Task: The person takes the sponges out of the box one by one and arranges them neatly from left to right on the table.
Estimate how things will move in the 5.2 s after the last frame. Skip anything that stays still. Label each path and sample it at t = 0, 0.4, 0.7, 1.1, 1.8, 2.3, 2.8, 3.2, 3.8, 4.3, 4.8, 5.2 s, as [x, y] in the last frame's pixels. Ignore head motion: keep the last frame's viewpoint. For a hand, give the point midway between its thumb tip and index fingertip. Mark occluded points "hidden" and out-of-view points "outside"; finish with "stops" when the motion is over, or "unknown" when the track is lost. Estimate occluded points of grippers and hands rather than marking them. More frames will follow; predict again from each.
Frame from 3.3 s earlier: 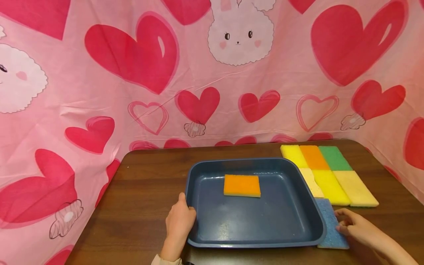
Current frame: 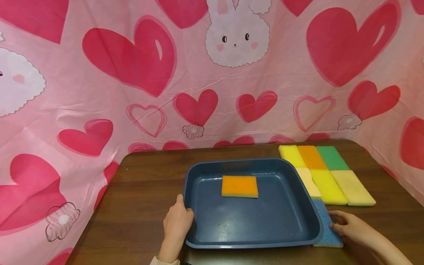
blue sponge: [325, 223] [322, 212] stops
right hand: [333, 224] [335, 212] [332, 192] [303, 174] [257, 174] [244, 179] [242, 182] [242, 186] [243, 184] [245, 186] stops

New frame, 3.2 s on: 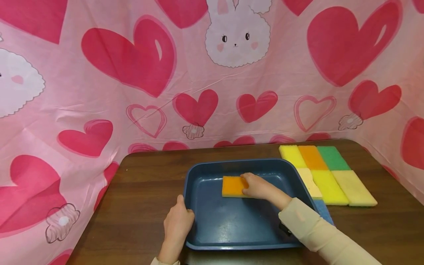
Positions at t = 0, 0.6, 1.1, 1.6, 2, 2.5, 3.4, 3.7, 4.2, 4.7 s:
orange sponge: [240, 186] [240, 186] [240, 188] [241, 189] [243, 191] [244, 190] [260, 180] [271, 179] [290, 175] hidden
right hand: [243, 187] [243, 184] [245, 186] [247, 188] [247, 186] [249, 185] [269, 177] [280, 176] [302, 173] unknown

